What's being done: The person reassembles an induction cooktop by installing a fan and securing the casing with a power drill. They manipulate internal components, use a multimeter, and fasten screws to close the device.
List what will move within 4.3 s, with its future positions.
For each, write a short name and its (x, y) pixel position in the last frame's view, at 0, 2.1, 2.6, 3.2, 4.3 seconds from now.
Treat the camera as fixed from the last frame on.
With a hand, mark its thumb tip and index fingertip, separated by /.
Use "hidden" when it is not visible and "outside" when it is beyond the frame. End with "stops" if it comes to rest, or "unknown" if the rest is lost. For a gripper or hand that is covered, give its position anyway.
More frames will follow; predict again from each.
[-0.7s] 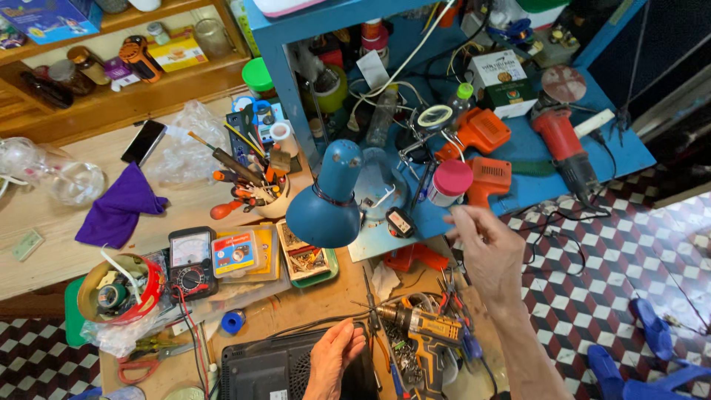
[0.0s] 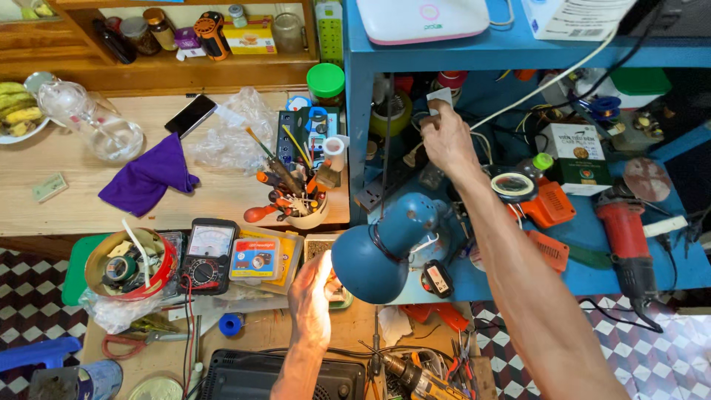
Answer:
folding metal hex key set: hidden (419, 86) (514, 178) outside outside
right hand: (429, 122)/(430, 104) (423, 79)/(432, 76) (533, 206)/(534, 178) outside outside

